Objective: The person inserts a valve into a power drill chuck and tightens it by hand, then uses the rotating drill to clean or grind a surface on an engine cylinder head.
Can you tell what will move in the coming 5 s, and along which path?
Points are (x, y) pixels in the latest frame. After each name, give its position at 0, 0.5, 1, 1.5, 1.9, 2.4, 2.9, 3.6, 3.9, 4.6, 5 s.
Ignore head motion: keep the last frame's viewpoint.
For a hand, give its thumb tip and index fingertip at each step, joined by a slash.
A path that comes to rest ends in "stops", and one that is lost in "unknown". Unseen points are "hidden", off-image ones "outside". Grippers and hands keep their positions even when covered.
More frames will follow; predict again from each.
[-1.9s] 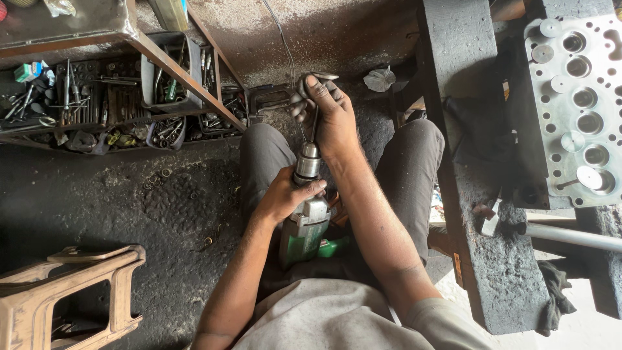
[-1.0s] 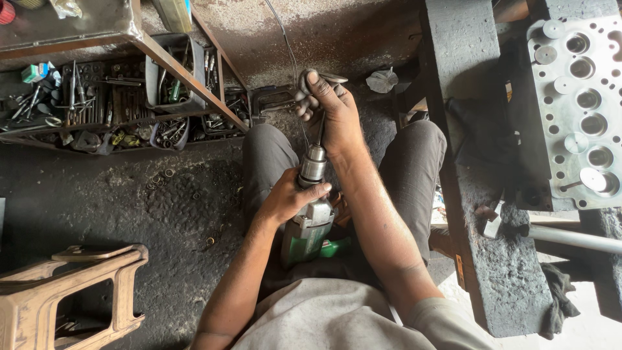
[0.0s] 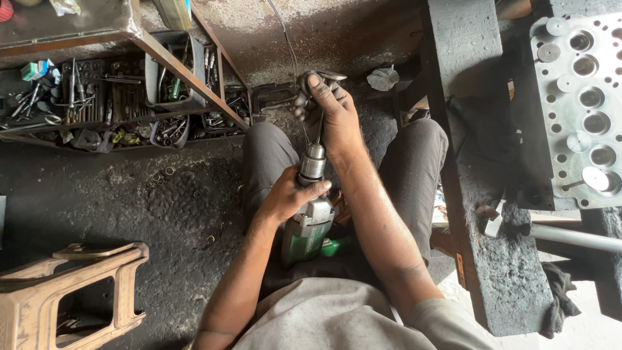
small dark metal ring: (310, 82) (309, 80) (310, 81) (309, 81) (310, 78) (310, 83) (312, 82) (311, 80) (309, 80) (323, 70) (331, 73)
right hand: (316, 78)/(307, 87) (314, 77)/(307, 91) (315, 80)/(306, 87) (316, 78)/(306, 87) (317, 74)/(308, 85) (317, 80)/(308, 87) (318, 80)/(310, 87) (316, 77)/(306, 86) (315, 78)/(307, 85) (313, 82)/(314, 71) (316, 87)/(320, 67)

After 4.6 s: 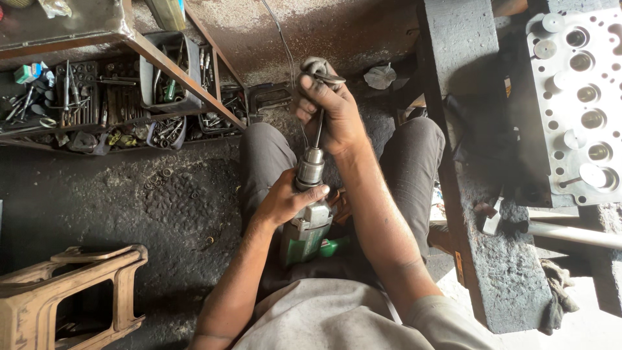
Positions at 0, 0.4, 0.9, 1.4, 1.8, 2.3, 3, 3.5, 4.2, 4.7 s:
small dark metal ring: (317, 69) (325, 72) (331, 72) (330, 71) (305, 78) stops
right hand: (307, 82)/(308, 71) (311, 86)/(313, 67) (318, 85)/(321, 63) (316, 86)/(318, 73) (299, 88)/(294, 76) (306, 85)/(300, 82) (307, 86)/(300, 94) stops

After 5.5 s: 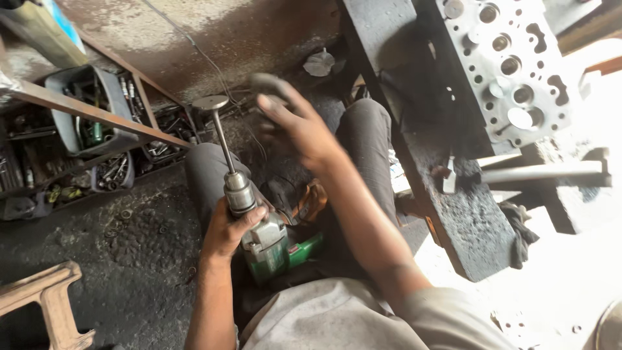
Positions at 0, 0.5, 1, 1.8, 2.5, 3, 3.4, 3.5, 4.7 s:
green and silver power drill: (262, 238) (266, 238) (264, 235) (260, 257) stops
steel engine valve: (218, 127) (215, 138) (206, 137) (226, 146) (227, 144) (228, 138) (235, 138) (236, 136) (232, 133)
small dark metal ring: (270, 99) (378, 141) (435, 164) stops
small piece of brown sandpaper: (438, 172) hidden hidden (223, 141) (209, 147) (220, 164) (221, 157) (222, 154) (210, 129)
left hand: (263, 215)/(262, 208) (258, 225)/(262, 214) (255, 223)/(260, 212) (260, 230)/(261, 221) (261, 230)/(264, 226) stops
right hand: (259, 100)/(250, 77) (426, 147)/(440, 136) (439, 177)/(453, 163) (220, 155)/(216, 140) (214, 137)/(199, 146) (211, 160)/(213, 169) (215, 151)/(213, 160) (216, 146)/(213, 154) (209, 127)/(201, 131)

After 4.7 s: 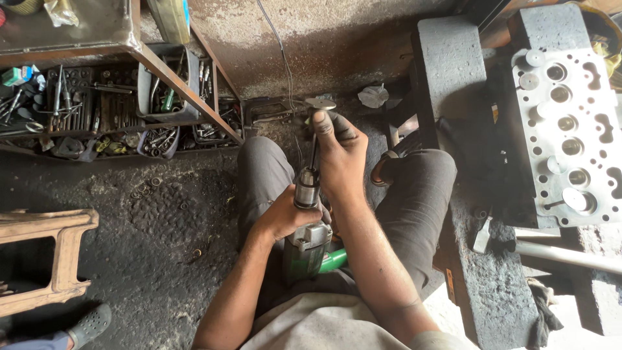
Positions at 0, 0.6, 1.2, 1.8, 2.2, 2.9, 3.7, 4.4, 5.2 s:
green and silver power drill: (307, 241) (308, 241) (309, 241) (309, 242) (308, 241) (310, 249) (324, 253) (324, 259) (333, 254)
steel engine valve: (317, 126) (316, 128) (316, 127) (322, 127) (321, 126) (326, 141) (356, 217) (358, 245) (363, 241)
small piece of brown sandpaper: (317, 117) (316, 117) (318, 119) (322, 118) (321, 117) (343, 125) (351, 191) (343, 227) (359, 211)
left hand: (319, 218)/(321, 216) (320, 217)/(322, 216) (319, 216)/(320, 214) (321, 219)/(324, 218) (321, 220)/(325, 218) (323, 231)/(327, 230) (331, 270)/(331, 261) (332, 274)/(332, 263) (340, 267)/(340, 252)
right hand: (319, 114)/(305, 116) (315, 115)/(304, 121) (322, 118)/(302, 118) (323, 117)/(307, 129) (321, 116)/(307, 128) (344, 128)/(341, 108) (356, 194)/(344, 197) (341, 233)/(331, 228) (361, 211)/(359, 207)

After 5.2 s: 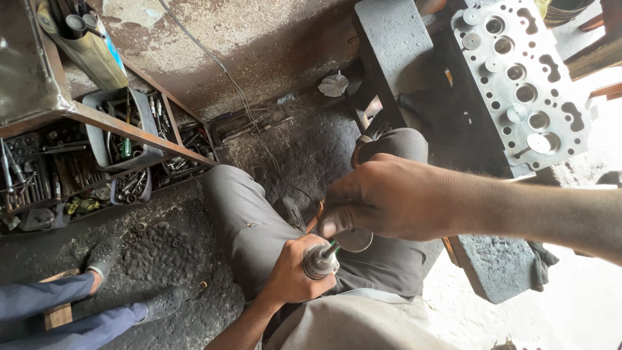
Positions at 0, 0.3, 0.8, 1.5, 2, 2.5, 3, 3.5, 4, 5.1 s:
steel engine valve: (347, 242) (356, 250) (354, 246) (348, 239) (342, 232) (344, 236) (344, 246) (352, 250) (355, 265) (346, 246)
small piece of brown sandpaper: (327, 227) (343, 246) (335, 233) (324, 220) (329, 217) (315, 218) (320, 234) (341, 232) (334, 245) (331, 233)
left hand: (331, 274)/(327, 259) (335, 278)/(331, 257) (334, 275)/(327, 261) (332, 269)/(325, 251) (329, 261)/(320, 247) (330, 263)/(320, 249) (328, 267)/(319, 256) (330, 272)/(320, 257) (330, 274)/(321, 263) (328, 272)/(318, 257)
right hand: (326, 228)/(327, 220) (345, 253)/(340, 250) (334, 240)/(334, 231) (319, 226)/(326, 223) (319, 219)/(310, 221) (308, 228)/(318, 224) (319, 241)/(324, 237) (352, 231)/(333, 223) (354, 260)/(335, 258) (340, 242)/(325, 226)

